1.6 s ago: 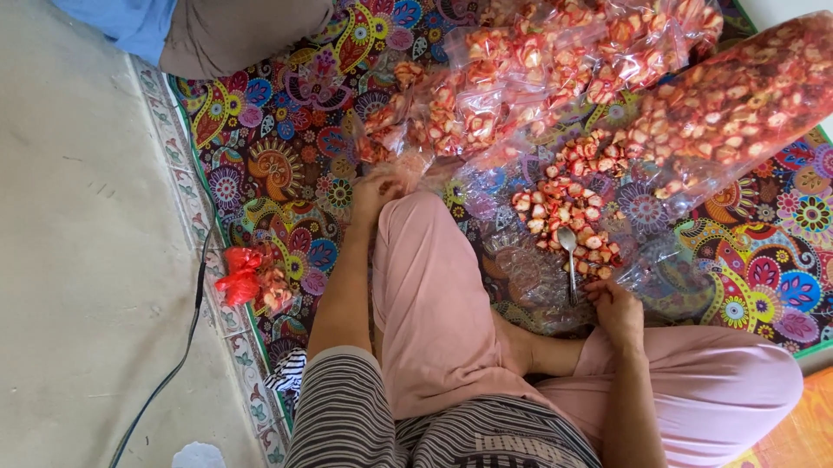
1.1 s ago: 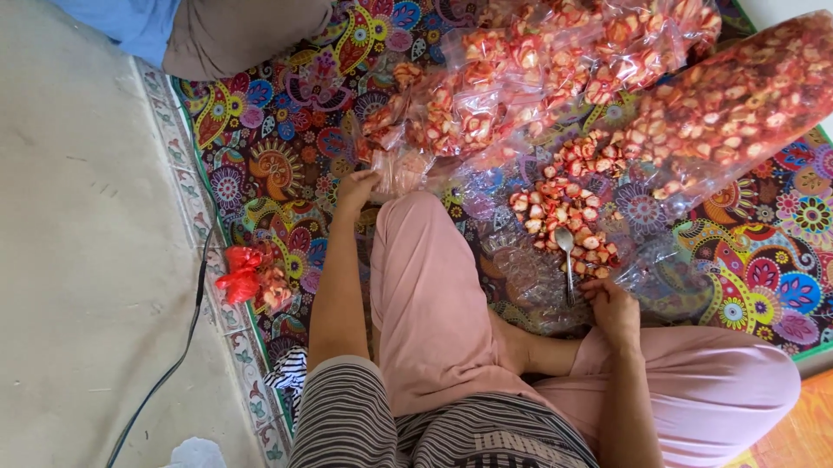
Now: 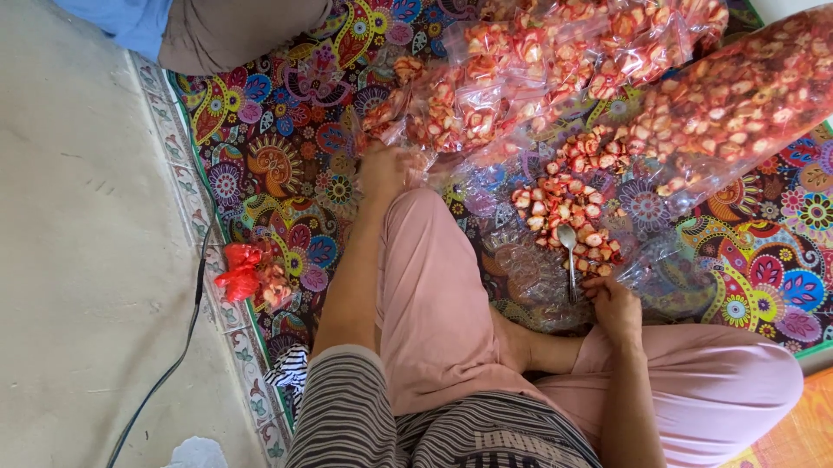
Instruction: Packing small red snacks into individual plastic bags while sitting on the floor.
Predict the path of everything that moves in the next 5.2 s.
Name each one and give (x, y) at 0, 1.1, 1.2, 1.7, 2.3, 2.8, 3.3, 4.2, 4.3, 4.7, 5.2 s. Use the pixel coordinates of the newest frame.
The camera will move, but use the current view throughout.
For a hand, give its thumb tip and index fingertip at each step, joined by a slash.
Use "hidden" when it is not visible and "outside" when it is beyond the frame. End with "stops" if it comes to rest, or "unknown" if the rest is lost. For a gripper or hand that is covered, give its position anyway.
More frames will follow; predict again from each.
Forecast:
stack of small zip bags: (409, 164) (402, 166) (406, 164) (397, 170) (387, 157) (404, 164) (416, 165) (381, 153) (377, 151) (382, 164) (404, 148)
left hand: (406, 166)/(403, 150) (390, 159)/(381, 150) (401, 155)/(385, 156) (379, 174)/(376, 169) (361, 147)/(368, 138) (410, 161)/(386, 164) (423, 177)/(397, 156) (393, 160)/(377, 144) (381, 148)/(370, 144) (388, 163)/(362, 135) (395, 155)/(397, 149)

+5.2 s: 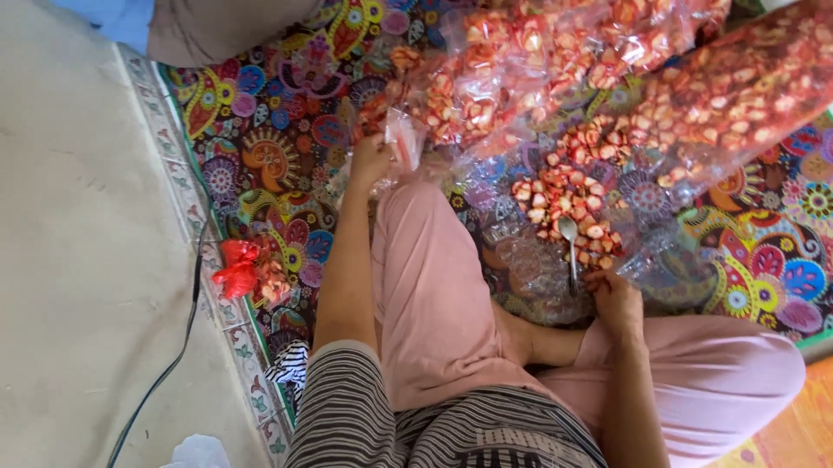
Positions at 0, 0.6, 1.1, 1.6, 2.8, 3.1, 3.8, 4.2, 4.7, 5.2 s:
stack of small zip bags: (401, 140) (409, 140) (395, 149) (397, 154) (370, 143) (358, 136) (338, 129) (338, 135) (424, 144) (530, 262)
left hand: (392, 148)/(394, 142) (397, 164)/(403, 134) (374, 155)/(389, 134) (383, 159)/(383, 137) (356, 157)/(345, 135) (363, 158)/(332, 133) (350, 138)/(332, 131) (324, 144)/(327, 151) (431, 164)/(421, 161) (514, 264)/(510, 248)
right hand: (601, 285)/(585, 281) (604, 286)/(585, 281) (604, 285)/(586, 282) (603, 286)/(586, 283) (601, 286)/(584, 283) (603, 287)/(585, 283) (605, 285)/(587, 281) (609, 285)/(591, 280) (600, 269)/(588, 261) (602, 266)/(581, 239)

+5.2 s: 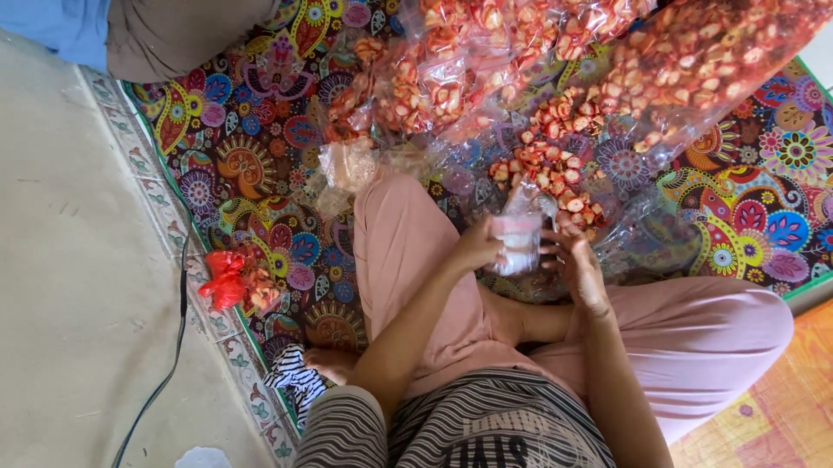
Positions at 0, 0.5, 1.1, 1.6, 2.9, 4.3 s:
stack of small zip bags: (515, 243) (544, 253) (526, 261) (513, 260) (525, 264) (525, 264)
small clear zip bag: hidden (521, 200) (495, 174) (522, 201) (547, 226) (585, 227)
left hand: (501, 247)/(496, 231) (521, 216)/(501, 178) (495, 189)/(469, 146) (511, 200)/(516, 176) (503, 202)/(506, 207) (533, 260)/(518, 250)
right hand: (585, 239)/(564, 215) (559, 246)/(571, 213) (542, 265)/(551, 248) (532, 267)/(527, 246) (551, 249)/(572, 218) (596, 231)/(616, 220)

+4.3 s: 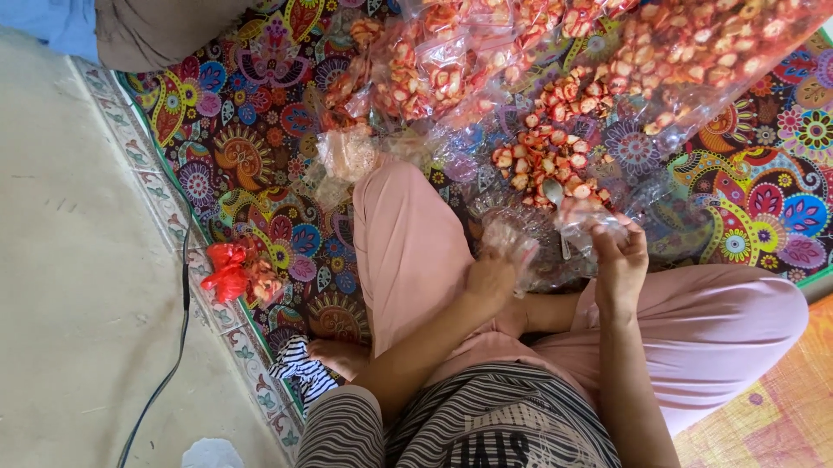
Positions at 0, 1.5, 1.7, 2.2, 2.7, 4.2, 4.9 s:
metal spoon: (557, 205) (557, 205) (557, 205) (557, 205) hidden (580, 180) (619, 229)
small clear zip bag: (586, 222) (566, 212) (567, 214) (569, 215) (555, 211) (512, 185) (510, 186)
left hand: (532, 256)/(517, 246) (562, 213)/(563, 196) (569, 213)/(569, 199) (569, 218)/(572, 203) (547, 178)/(558, 192) (502, 158)/(505, 167) (501, 152)/(507, 161)
right hand: (598, 227)/(618, 215) (563, 224)/(595, 189) (558, 227)/(599, 185) (570, 217)/(587, 206) (564, 221)/(555, 215) (604, 200)/(607, 190) (650, 222)/(640, 209)

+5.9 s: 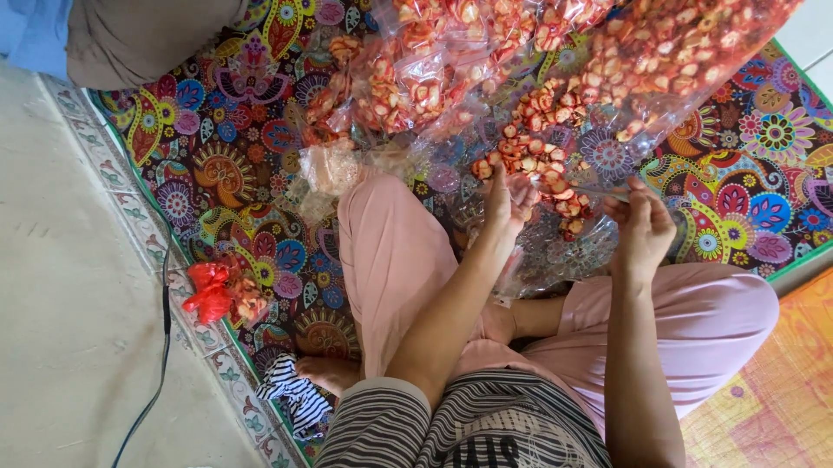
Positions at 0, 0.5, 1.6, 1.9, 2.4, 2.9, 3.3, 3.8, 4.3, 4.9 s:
metal spoon: (588, 190) (570, 175) (628, 194) (623, 205) (600, 208) (581, 200) (588, 188) (559, 186) (581, 225) (569, 199)
small clear zip bag: (518, 195) (520, 188) (498, 179) (502, 183) (499, 193) (505, 188) (522, 185) (527, 183) (492, 172) (493, 172)
left hand: (499, 162)/(514, 176) (498, 156)/(516, 169) (476, 151)/(490, 161) (477, 150)/(493, 155) (477, 162)/(490, 176) (483, 156)/(499, 171) (496, 155)/(513, 167) (506, 150)/(523, 166) (465, 143)/(484, 156) (467, 149)/(486, 161)
right hand: (639, 195)/(632, 185) (620, 195)/(603, 190) (666, 201)/(668, 186) (663, 210)/(659, 197) (642, 211)/(638, 198) (623, 213)/(618, 202) (643, 194)/(637, 181) (605, 202)/(589, 198) (621, 218)/(612, 203) (604, 205)/(599, 196)

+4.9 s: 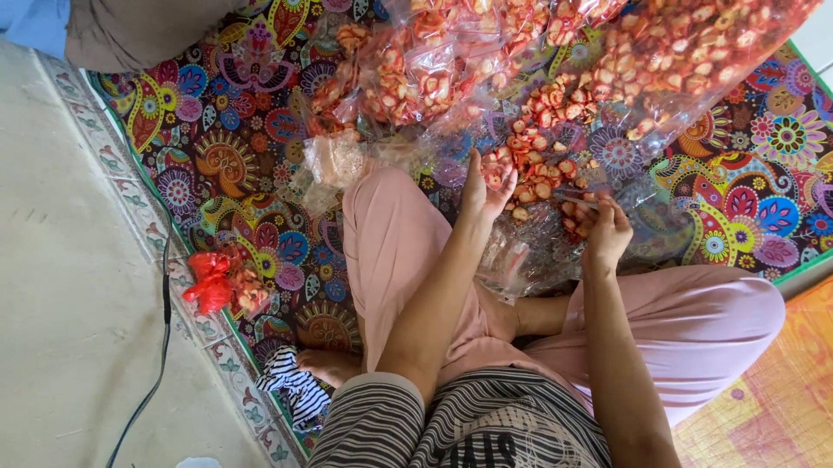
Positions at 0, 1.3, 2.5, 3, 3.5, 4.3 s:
metal spoon: (573, 198) (560, 194) (556, 221) (554, 241) stops
small clear zip bag: (496, 169) (533, 186) (527, 175) (550, 186) (563, 193) (566, 200)
left hand: (470, 145)/(489, 158) (511, 156)/(529, 170) (546, 166)/(538, 171) (558, 172)/(555, 173) (564, 193)/(560, 183) (574, 194)/(572, 186)
right hand: (607, 204)/(603, 196) (600, 215)/(586, 206) (549, 255)/(548, 248) (571, 200)/(570, 200) (576, 193)/(581, 180) (581, 193)/(623, 166)

